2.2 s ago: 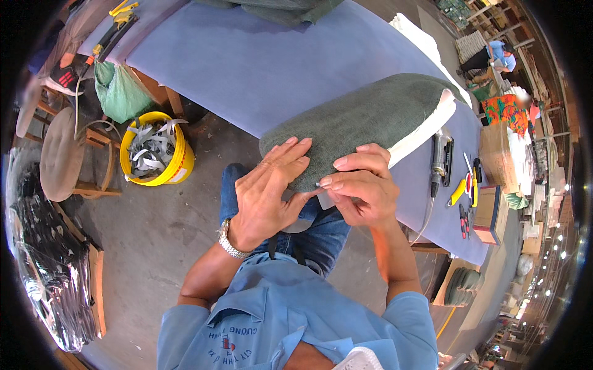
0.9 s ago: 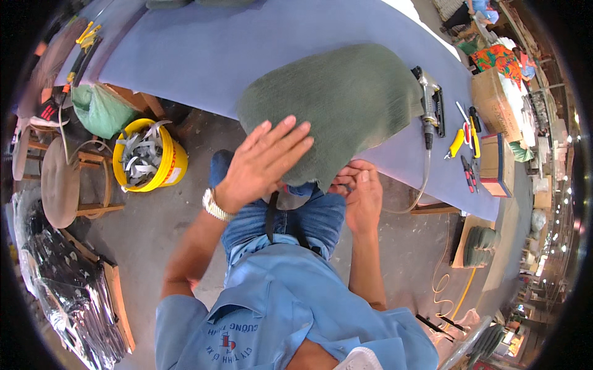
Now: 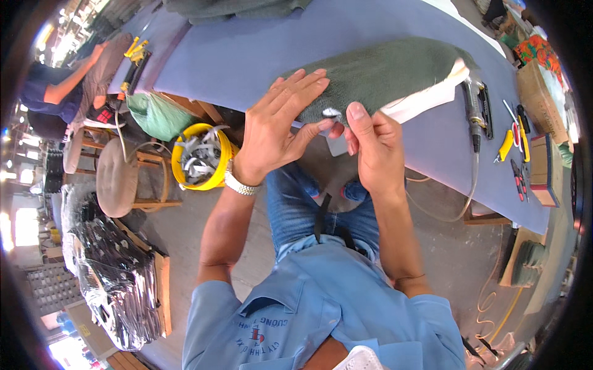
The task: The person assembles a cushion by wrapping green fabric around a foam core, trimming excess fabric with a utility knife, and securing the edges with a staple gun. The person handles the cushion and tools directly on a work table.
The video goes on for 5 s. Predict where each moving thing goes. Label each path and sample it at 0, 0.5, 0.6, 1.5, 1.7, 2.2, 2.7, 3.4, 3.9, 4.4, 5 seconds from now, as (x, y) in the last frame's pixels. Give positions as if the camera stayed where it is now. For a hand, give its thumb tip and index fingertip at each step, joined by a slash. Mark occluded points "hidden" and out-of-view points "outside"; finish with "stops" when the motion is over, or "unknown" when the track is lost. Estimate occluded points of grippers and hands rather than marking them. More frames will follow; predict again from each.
green fabric-covered foam cushion: (380, 81) (355, 44) (353, 45) (358, 58) (370, 66) (364, 82) (371, 87) (375, 84) (387, 67) (381, 87) (374, 105)
left hand: (328, 126)/(324, 82) (290, 95)/(276, 72) (288, 95)/(277, 72) (325, 121)/(299, 81) (332, 128)/(306, 85) (344, 147)/(314, 98) (354, 152)/(325, 105) (347, 153)/(327, 96) (340, 133)/(314, 79) (320, 154)/(331, 106) (304, 151)/(328, 118)
right hand: (354, 106)/(345, 137) (297, 81)/(305, 105) (292, 87)/(302, 107) (320, 119)/(316, 123) (331, 134)/(330, 141) (476, 119)/(486, 113) (470, 114)/(482, 104) (383, 142)/(371, 152) (353, 85)/(365, 124) (361, 123)/(350, 152) (368, 149)/(355, 180)

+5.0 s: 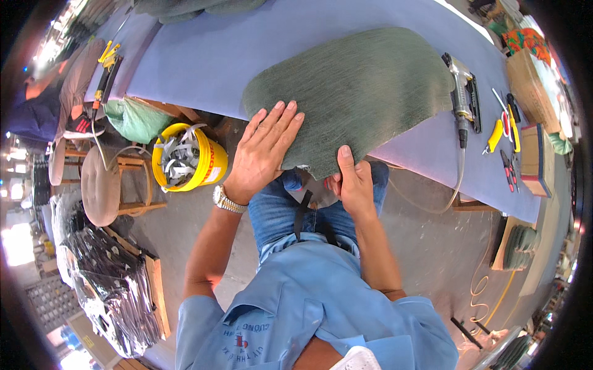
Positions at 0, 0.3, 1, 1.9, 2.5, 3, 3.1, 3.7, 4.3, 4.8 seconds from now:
green fabric-covered foam cushion: (350, 97) (350, 94) (358, 86) (357, 45) (352, 57) (353, 22) (355, 22) (356, 9) (373, 18) (363, 13)
silver pneumatic staple gun: (464, 94) (464, 94) (464, 94) (464, 94) (464, 94) (464, 94) (464, 94) (464, 94) (464, 94) (460, 83)
left hand: (277, 150)/(299, 115) (276, 151)/(296, 123) (290, 150)/(316, 108) (291, 116)/(309, 92) (303, 130)/(323, 109) (273, 97)/(254, 63) (272, 97)/(257, 65) (331, 101)/(322, 39) (341, 113)/(382, 77) (363, 109)/(385, 73)
right hand: (345, 145)/(333, 178) (332, 155)/(320, 182) (346, 138)/(326, 141) (346, 82)/(331, 110) (357, 97)/(343, 126) (309, 48)/(298, 81) (309, 48)/(298, 80) (354, 27)/(353, 67) (388, 51)/(377, 77) (451, 97)/(463, 86)

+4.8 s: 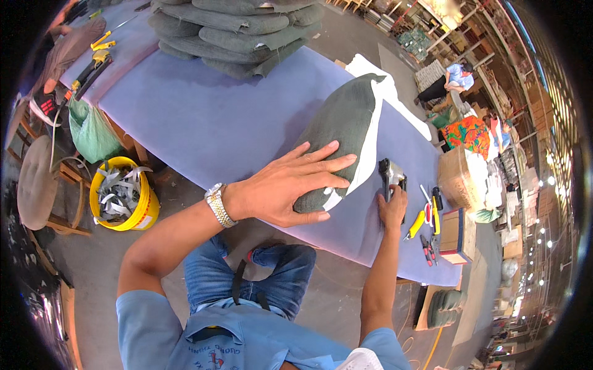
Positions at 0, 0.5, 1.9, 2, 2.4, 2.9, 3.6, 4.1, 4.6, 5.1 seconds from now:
green fabric-covered foam cushion: (343, 134) (343, 146) (338, 140) (334, 138) (335, 139) (329, 141) (332, 145) (290, 153) (276, 198) (272, 195)
silver pneumatic staple gun: (393, 182) (418, 208) (376, 216) (379, 215) (368, 212) (360, 213) (391, 217) (381, 208) (383, 208) (384, 212)
left hand: (318, 210)/(344, 186) (311, 214)/(351, 191) (311, 201)/(313, 161) (306, 198)/(311, 161) (296, 202)/(314, 166) (294, 203)/(311, 167) (298, 197)/(289, 152) (220, 191)/(221, 149) (198, 216)/(212, 177) (186, 215)/(202, 176)
right hand: (382, 193)/(395, 184) (417, 212)/(417, 204) (366, 230)/(372, 202) (368, 229)/(374, 201) (357, 229)/(364, 207) (346, 234)/(352, 212) (383, 223)/(391, 210) (371, 216)/(382, 202) stops

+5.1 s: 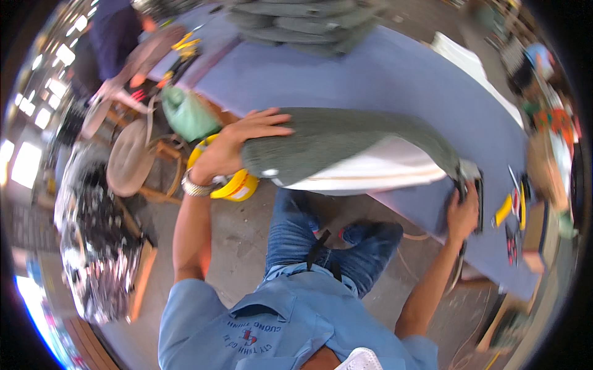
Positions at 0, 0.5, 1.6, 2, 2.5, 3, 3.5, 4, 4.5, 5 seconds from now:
green fabric-covered foam cushion: (352, 151) (350, 156) (359, 119) (397, 141) (431, 145) (452, 136) (450, 146) (451, 143) (441, 118) (450, 123)
silver pneumatic staple gun: (469, 190) (468, 192) (485, 181) stops
left hand: (272, 165)/(288, 131) (257, 166)/(266, 134) (221, 141)/(220, 126) (288, 207)/(287, 168) (461, 118)/(465, 101) (466, 114)/(457, 106) (462, 119)/(455, 113) (457, 115)/(455, 113) (437, 94)/(449, 87) (457, 103)/(468, 96)
right hand: (458, 191)/(469, 182) (457, 191)/(465, 183) (459, 91)/(437, 89) (460, 96)/(440, 97) (467, 104)/(452, 104) (461, 117)/(462, 116) (462, 113)/(460, 117) (465, 113)/(458, 113) (459, 97)/(452, 89) (460, 102)/(456, 92)

